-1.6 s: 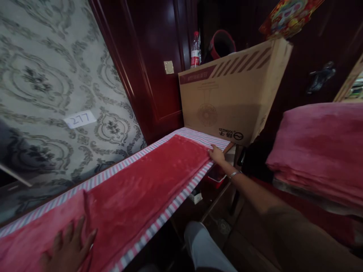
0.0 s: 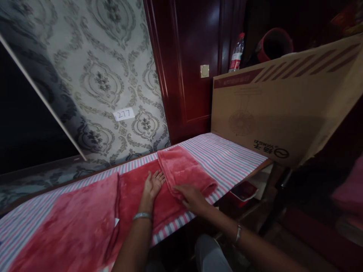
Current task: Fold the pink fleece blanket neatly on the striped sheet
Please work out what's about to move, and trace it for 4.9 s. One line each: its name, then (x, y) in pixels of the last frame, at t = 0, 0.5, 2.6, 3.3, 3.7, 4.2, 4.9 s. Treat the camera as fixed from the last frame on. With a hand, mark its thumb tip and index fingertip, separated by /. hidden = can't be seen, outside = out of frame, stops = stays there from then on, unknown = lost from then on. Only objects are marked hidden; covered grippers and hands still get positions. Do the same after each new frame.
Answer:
left hand: (152, 168)/(158, 170) (170, 164)/(164, 157) unknown
right hand: (182, 199)/(172, 189) (183, 198)/(171, 189) (160, 227)/(153, 217) (162, 209)/(160, 189) (164, 215)/(160, 196) (156, 238)/(151, 216) (161, 201)/(159, 189)

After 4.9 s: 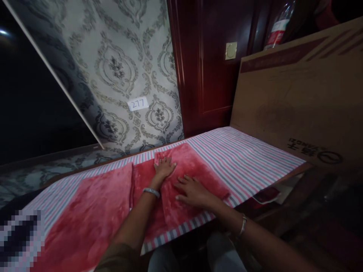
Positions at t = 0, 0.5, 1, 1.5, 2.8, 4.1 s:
left hand: (174, 162)/(171, 158) (169, 157)/(163, 154) (169, 156)/(162, 153) (175, 172)/(168, 164) (137, 225)/(130, 210) (121, 233)/(127, 215)
right hand: (175, 195)/(172, 182) (178, 160)/(180, 152) (178, 161)/(181, 153) (179, 159)/(181, 152) (190, 183)/(189, 170) (179, 186)/(179, 172)

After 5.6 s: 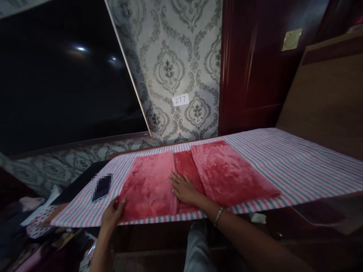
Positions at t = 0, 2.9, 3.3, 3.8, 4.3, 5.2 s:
pink fleece blanket: (190, 176) (220, 170) (219, 170) (223, 167) stops
left hand: (124, 198)/(120, 196) (210, 175)/(207, 167) (209, 179)/(208, 169) (223, 193)/(225, 179) (216, 197)/(218, 183) (204, 190)/(195, 183)
right hand: (172, 190)/(168, 179) (228, 145)/(226, 139) (230, 148)/(229, 145) (245, 166)/(245, 154) (249, 164)/(247, 156) (257, 172)/(255, 167)

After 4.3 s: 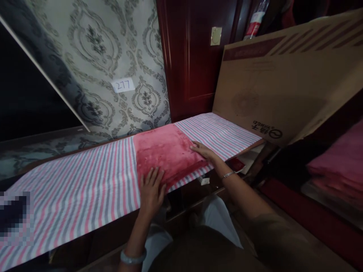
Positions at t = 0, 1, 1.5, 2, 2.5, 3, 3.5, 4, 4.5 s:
pink fleece blanket: (167, 155) (165, 157) (166, 156) (155, 162) (156, 163) (128, 184) (128, 182) (130, 182) (125, 160)
left hand: (162, 183)/(163, 170) (148, 182)/(143, 176) (156, 176)/(151, 172) unknown
right hand: (188, 148)/(189, 142) (194, 153)/(194, 150) unknown

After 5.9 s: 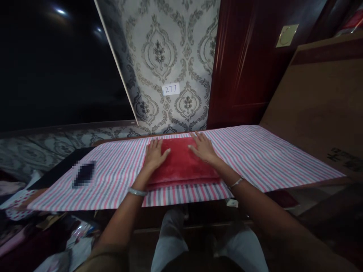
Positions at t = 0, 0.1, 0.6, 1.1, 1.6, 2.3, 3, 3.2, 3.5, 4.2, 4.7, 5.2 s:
left hand: (167, 151)/(160, 140) (173, 155)/(167, 144) (172, 162)/(166, 152) (157, 158)/(150, 151) (169, 148)/(163, 144) (168, 146)/(162, 141) (166, 163)/(161, 156) (166, 164)/(162, 156) (156, 160)/(148, 153) (151, 154)/(151, 156) (151, 159)/(151, 160) (151, 177)/(153, 173)
right hand: (190, 147)/(191, 135) (185, 151)/(187, 140) (186, 160)/(188, 149) (186, 157)/(187, 148) (185, 148)/(187, 142) (185, 145)/(188, 140) (188, 150)/(189, 144) unknown

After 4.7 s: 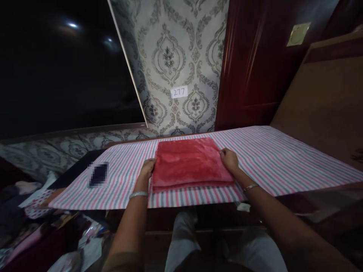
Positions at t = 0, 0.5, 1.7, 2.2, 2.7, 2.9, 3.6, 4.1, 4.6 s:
left hand: (163, 159)/(162, 161) (164, 177)/(166, 173) (161, 148)/(161, 150) (166, 140)/(165, 142) (163, 141)/(162, 141) (165, 145)/(160, 141) (164, 165)/(159, 158) (159, 169)/(153, 161) (161, 186)/(160, 172)
right hand: (221, 152)/(220, 153) (225, 167)/(228, 170) (213, 143)/(213, 150) (206, 137)/(209, 140) (210, 137)/(211, 139) (209, 140)/(211, 138) (223, 163)/(223, 154) (232, 167)/(231, 160) (233, 183)/(228, 167)

